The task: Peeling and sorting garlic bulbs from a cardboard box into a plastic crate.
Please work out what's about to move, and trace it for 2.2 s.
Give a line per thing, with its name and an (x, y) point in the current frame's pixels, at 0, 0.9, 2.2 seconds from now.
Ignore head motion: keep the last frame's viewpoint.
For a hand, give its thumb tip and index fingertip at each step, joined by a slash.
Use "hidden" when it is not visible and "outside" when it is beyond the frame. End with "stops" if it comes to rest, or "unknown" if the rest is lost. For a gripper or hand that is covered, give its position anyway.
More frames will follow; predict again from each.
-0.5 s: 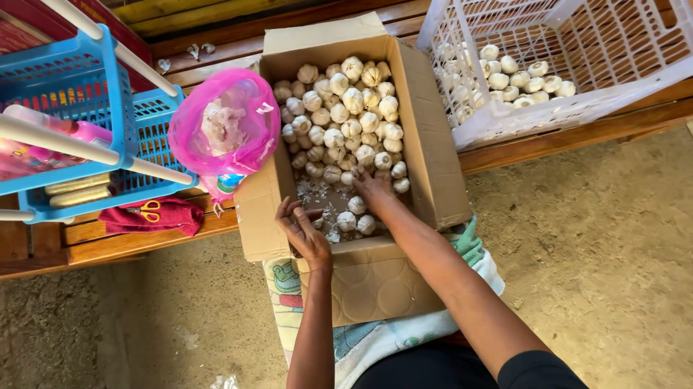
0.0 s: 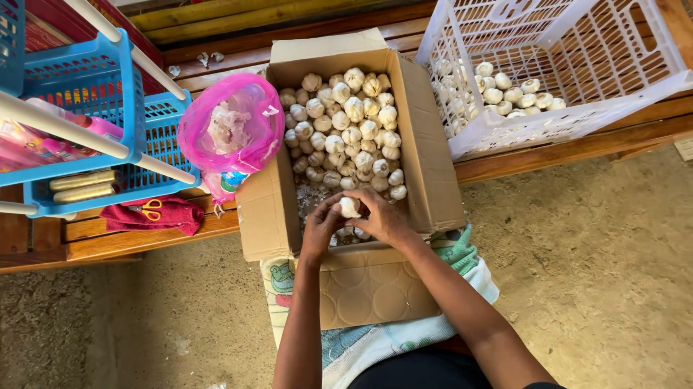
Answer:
right hand: (348, 222)/(347, 193) (346, 211)/(354, 205) (355, 199)/(355, 198)

